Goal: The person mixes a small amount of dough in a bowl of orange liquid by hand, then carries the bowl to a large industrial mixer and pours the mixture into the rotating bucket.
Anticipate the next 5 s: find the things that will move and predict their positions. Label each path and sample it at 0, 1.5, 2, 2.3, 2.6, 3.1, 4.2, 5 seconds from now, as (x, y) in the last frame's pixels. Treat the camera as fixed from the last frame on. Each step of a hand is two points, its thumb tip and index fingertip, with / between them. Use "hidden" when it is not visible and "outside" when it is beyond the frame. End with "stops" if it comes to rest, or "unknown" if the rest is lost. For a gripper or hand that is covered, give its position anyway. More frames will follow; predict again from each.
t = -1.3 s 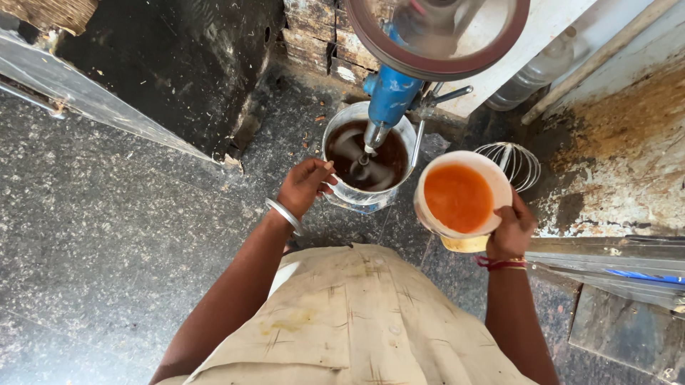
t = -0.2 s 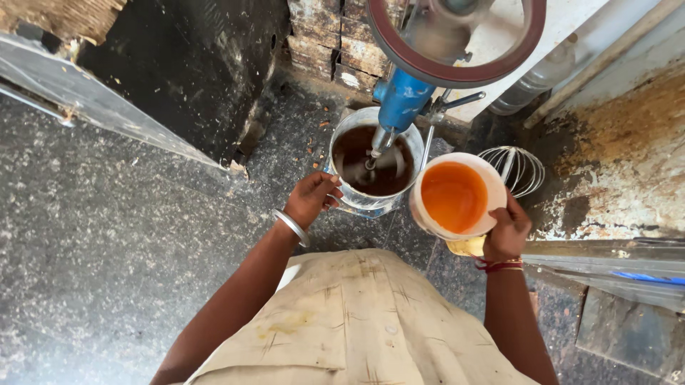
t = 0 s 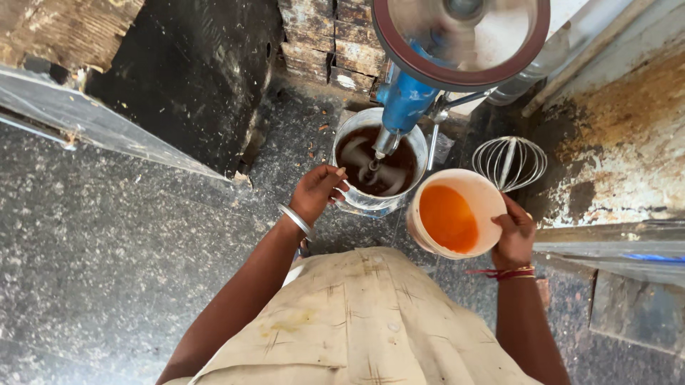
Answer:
left hand: (339, 172)/(344, 179) (329, 159)/(335, 169) (333, 162)/(338, 171) (334, 165)/(339, 175) (334, 168)/(338, 178) (335, 170)/(340, 179) (331, 167)/(332, 169) (333, 168)/(333, 168)
right hand: (497, 218)/(497, 192) (488, 227)/(491, 201) (493, 232)/(496, 206) (484, 228)/(489, 202) (485, 227)/(491, 203) (485, 222)/(489, 198) (493, 221)/(496, 197) (479, 220)/(484, 199)

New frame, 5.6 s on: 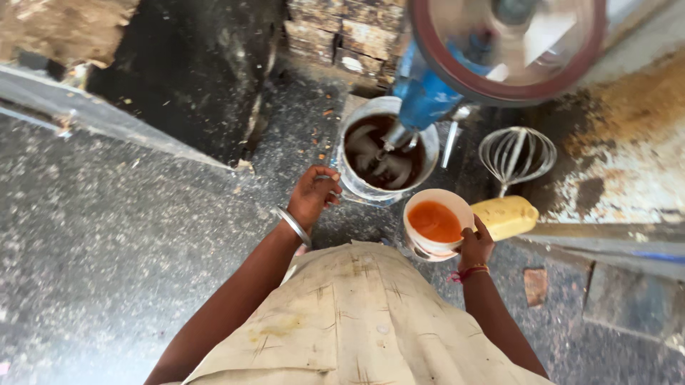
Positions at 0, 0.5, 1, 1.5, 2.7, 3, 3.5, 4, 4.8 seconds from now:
small white plastic tub: (438, 224) (402, 182) (416, 215) (449, 244) (451, 218) (458, 216) (445, 219) (446, 216) (438, 217)
left hand: (336, 179)/(334, 176) (282, 186)/(281, 181) (318, 170)/(318, 169) (357, 172)/(357, 173) (333, 172)/(334, 175) (335, 174)/(337, 176) (336, 176)/(337, 178) (341, 177)/(343, 180) (335, 172)/(337, 174)
right hand: (464, 230)/(471, 214) (414, 175)/(429, 166) (434, 232)/(444, 221) (465, 265)/(480, 257) (472, 238)/(483, 225) (480, 237)/(491, 223) (470, 239)/(483, 225) (469, 237)/(483, 221) (471, 234)/(473, 210)

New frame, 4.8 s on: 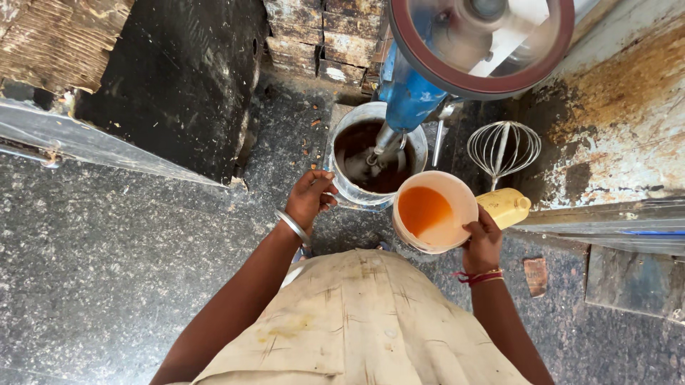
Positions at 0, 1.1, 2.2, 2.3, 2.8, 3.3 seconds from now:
small white plastic tub: (435, 212) (443, 204) (447, 204) (440, 197) (450, 210) (468, 216)
right hand: (468, 226)/(468, 202) (480, 215)/(474, 190) (482, 210)/(478, 185) (476, 208)/(473, 181) (486, 220)/(483, 195) (506, 228)/(503, 204)

